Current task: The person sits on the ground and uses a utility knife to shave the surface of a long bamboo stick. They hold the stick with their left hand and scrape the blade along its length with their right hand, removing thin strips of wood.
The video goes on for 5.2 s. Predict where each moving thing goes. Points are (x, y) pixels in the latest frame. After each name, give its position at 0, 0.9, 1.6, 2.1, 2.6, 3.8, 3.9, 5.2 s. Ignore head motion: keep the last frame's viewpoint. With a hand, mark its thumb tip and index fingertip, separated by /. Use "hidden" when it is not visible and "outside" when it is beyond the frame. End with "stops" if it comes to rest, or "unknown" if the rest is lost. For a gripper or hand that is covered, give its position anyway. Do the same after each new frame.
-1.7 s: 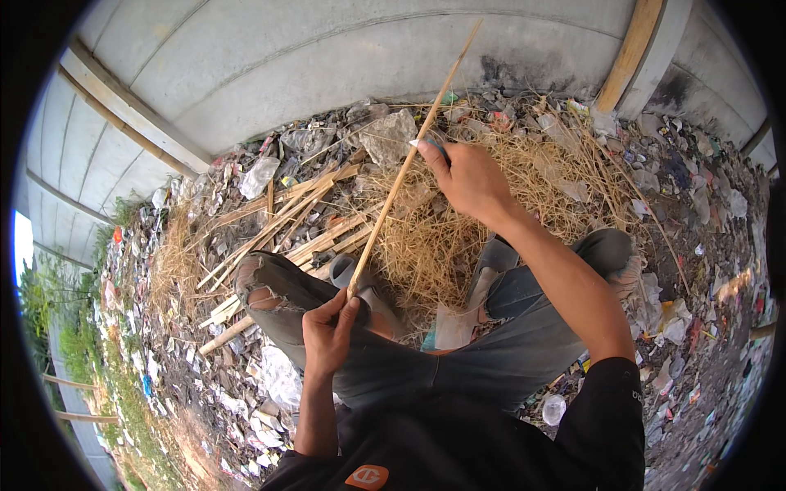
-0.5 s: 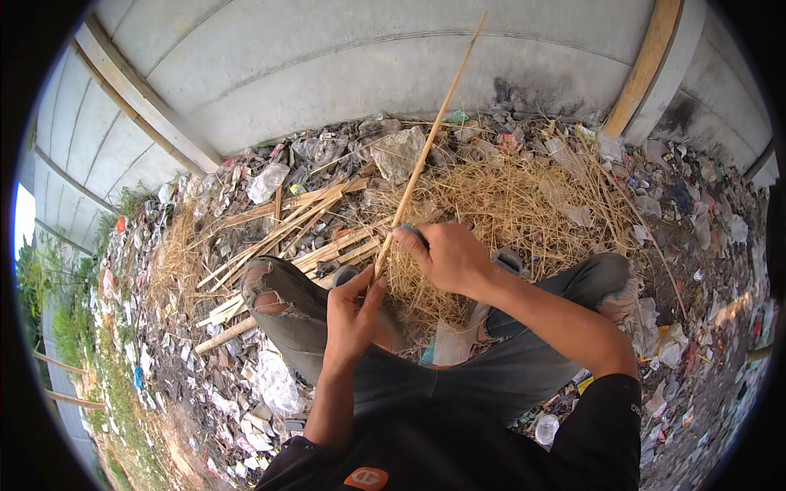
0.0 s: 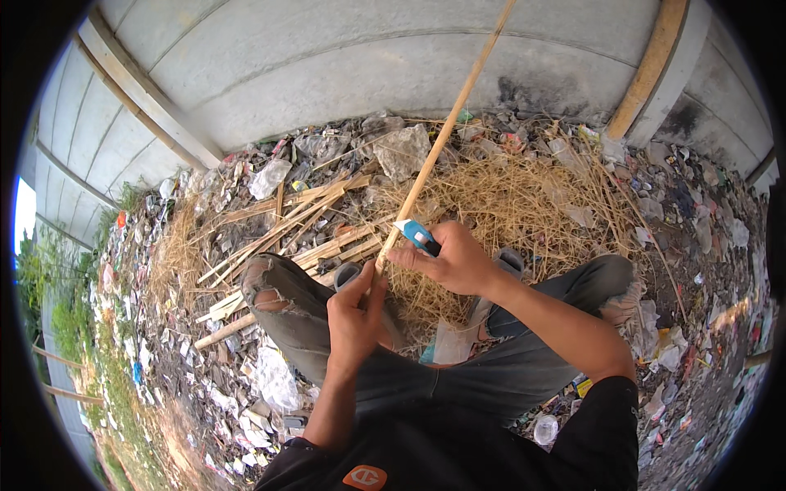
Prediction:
long thin bamboo stick: (411, 199) (410, 216) (410, 199) (412, 212) (418, 216) (414, 226) (417, 222) (412, 214)
blue utility knife: (421, 238) (435, 211) (409, 251) (422, 240) (427, 233) (464, 181) (439, 214) (416, 248)
right hand: (395, 253)/(413, 263) (420, 215)/(431, 226) (400, 237)/(421, 261) (392, 253)/(404, 258) (409, 241)/(426, 235) (449, 180)/(468, 209) (429, 213)/(448, 231) (405, 240)/(431, 269)

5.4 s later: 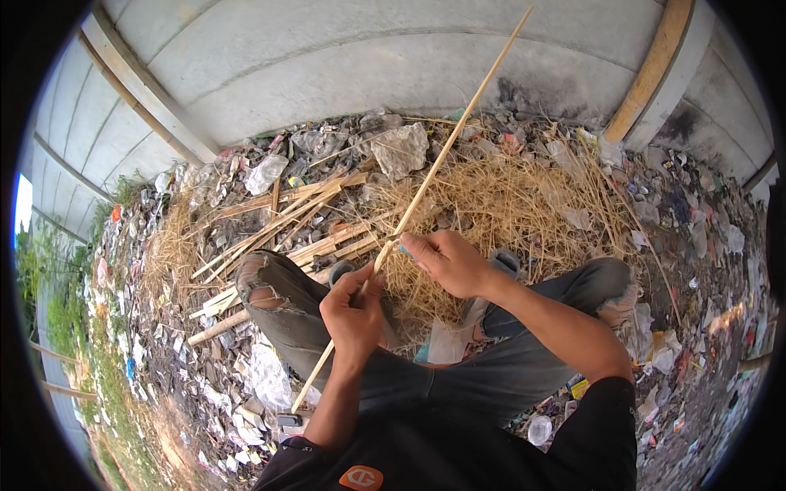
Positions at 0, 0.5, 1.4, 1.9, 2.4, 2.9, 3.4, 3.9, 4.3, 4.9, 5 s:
long thin bamboo stick: (409, 214) (408, 211) (440, 221) (411, 219) (407, 220) (404, 216) (409, 206) (423, 213) (427, 228) (421, 215) (421, 213)
blue utility knife: (409, 252) (409, 247) (430, 255) (454, 196) (438, 210) (443, 190) (409, 248) (424, 246) (419, 292) (480, 171) (445, 217)
left hand: (378, 277)/(370, 266) (377, 276)/(370, 263) (392, 281)/(383, 268) (370, 277)/(366, 281) (372, 277)/(368, 282) (375, 266)/(371, 271) (378, 265)/(375, 268) (386, 269)/(375, 266) (391, 270)/(391, 278) stops
right hand: (405, 236)/(427, 268) (406, 240)/(424, 265) (406, 275)/(439, 275) (444, 195)/(456, 201) (435, 197)/(451, 202) (427, 202)/(440, 204) (406, 236)/(406, 247) (404, 254)/(418, 252) (403, 310)/(428, 303) (464, 174)/(475, 184) (437, 212)/(452, 215)

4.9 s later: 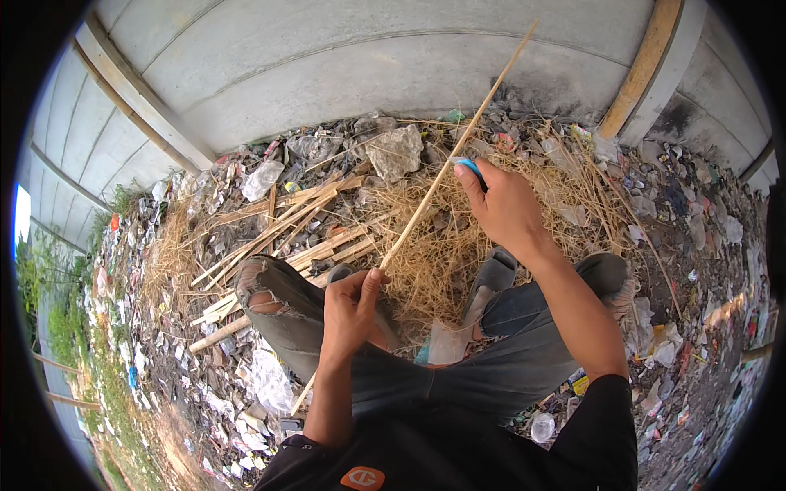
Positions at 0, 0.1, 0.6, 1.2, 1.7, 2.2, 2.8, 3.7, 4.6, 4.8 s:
long thin bamboo stick: (415, 217) (415, 215) (412, 219) (409, 221) (407, 211) (406, 201) (423, 221) (399, 229) (406, 221) (422, 217)
blue utility knife: (472, 172) (438, 218) (461, 168) (434, 203) (409, 240) (419, 257) (418, 247) (428, 206) (425, 241) (423, 236)
left hand: (376, 269)/(384, 284) (377, 268)/(386, 284) (375, 272)/(386, 288) (370, 279)/(383, 298) (369, 272)/(386, 288) (371, 270)/(387, 281) (387, 276)/(381, 268) (370, 279)/(365, 282) (377, 275)/(368, 277) (383, 275)/(375, 276)
right hand: (455, 176)/(468, 184) (430, 213)/(446, 216) (449, 173)/(462, 190) (428, 206)/(440, 212) (403, 233)/(418, 238) (399, 238)/(426, 266) (394, 262)/(423, 262) (420, 210)/(438, 219) (409, 225)/(428, 256) (397, 248)/(431, 261)

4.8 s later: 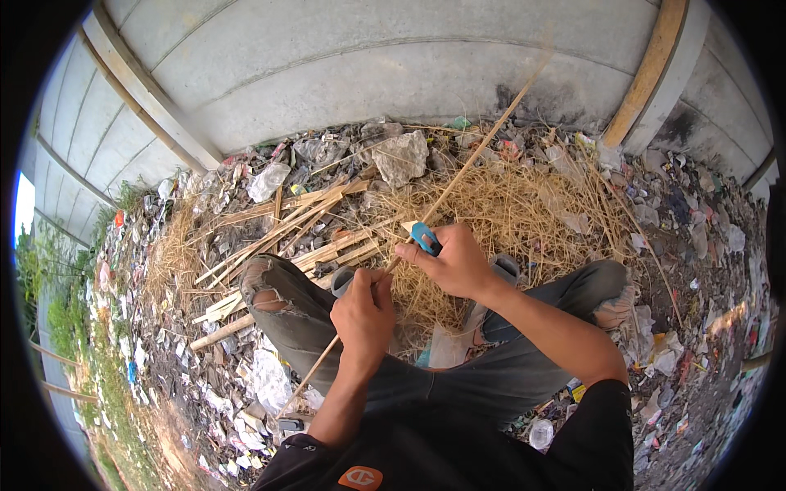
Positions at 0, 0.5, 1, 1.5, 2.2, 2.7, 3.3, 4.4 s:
long thin bamboo stick: (425, 221) (428, 258) (416, 224) (422, 223) (409, 217) (407, 209) (397, 198) (406, 214)
blue utility knife: (426, 239) (434, 258) (469, 200) (437, 226) (410, 263) (424, 229) (549, 119) (420, 238)
left hand: (385, 277)/(378, 278) (401, 295)/(394, 293) (388, 278)/(386, 272) (396, 282)/(394, 274) (381, 271)/(400, 270) (373, 278)/(392, 283) (354, 297)/(379, 299) (383, 267)/(375, 246)
right hand: (400, 251)/(433, 264) (419, 284)/(448, 277) (439, 231)/(460, 225) (409, 243)/(424, 245) (400, 272)/(424, 268) (410, 240)/(434, 239) (543, 116)/(539, 146) (400, 244)/(418, 248)

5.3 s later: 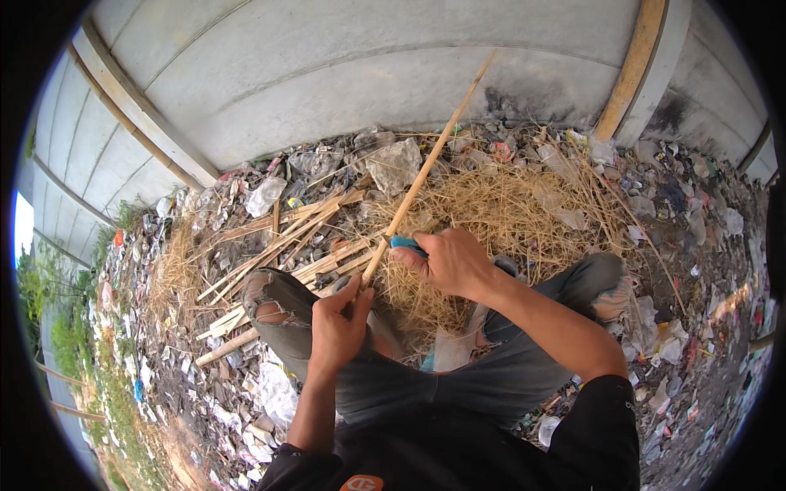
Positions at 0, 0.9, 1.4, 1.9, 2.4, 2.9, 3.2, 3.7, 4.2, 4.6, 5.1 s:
long thin bamboo stick: (388, 234) (393, 252) (392, 255) (377, 236) (415, 264) (385, 252) (393, 248) (403, 234) (386, 237) (384, 246) (376, 244)
blue utility knife: (409, 245) (474, 157) (488, 155) (396, 247) (588, 111) (486, 153) (461, 183) (421, 232) (411, 231) (431, 205) (412, 219)
left hand: (369, 293)/(358, 275) (357, 320)/(348, 303) (352, 332)/(345, 316) (352, 301)/(344, 280) (339, 345)/(339, 324) (348, 327)/(342, 304) (354, 320)/(347, 298) (373, 307)/(370, 287) (361, 298)/(355, 281) (356, 306)/(351, 288) (351, 302)/(348, 284)
right hand: (397, 253)/(428, 259) (454, 166)/(470, 196) (467, 158)/(477, 188) (387, 259)/(409, 244) (586, 100)/(580, 141) (456, 155)/(453, 169) (426, 195)/(424, 202) (385, 249)/(400, 256) (399, 238)/(427, 241) (412, 217)/(443, 227) (398, 226)/(428, 232)

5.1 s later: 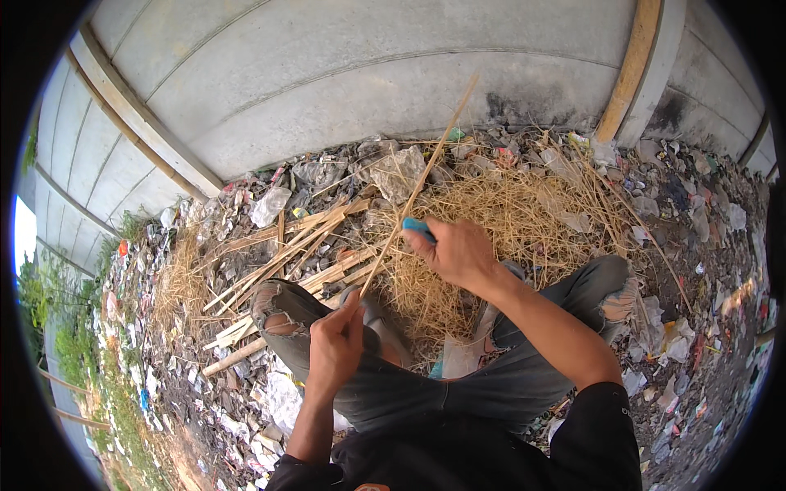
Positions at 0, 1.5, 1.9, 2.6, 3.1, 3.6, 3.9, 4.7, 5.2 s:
long thin bamboo stick: (383, 254) (384, 276) (374, 275) (373, 288) (374, 288) (367, 289) (372, 294) (394, 294) (373, 298)
blue utility knife: (419, 228) (466, 175) (403, 263) (403, 270) (505, 142) (416, 247) (444, 207) (491, 167) (408, 273)
left hand: (359, 313)/(356, 295) (343, 346)/(338, 326) (365, 315)/(357, 297) (366, 325)/(360, 306) (344, 351)/(342, 332) (351, 338)/(347, 321) (348, 349)/(343, 328) (358, 355)/(359, 338) (355, 341)/(360, 328)
right hand: (405, 236)/(435, 241) (439, 180)/(433, 200) (381, 275)/(412, 274) (391, 280)/(422, 279) (499, 144)/(494, 180) (396, 262)/(426, 264) (420, 218)/(452, 239) (466, 167)/(460, 193) (395, 284)/(432, 281)

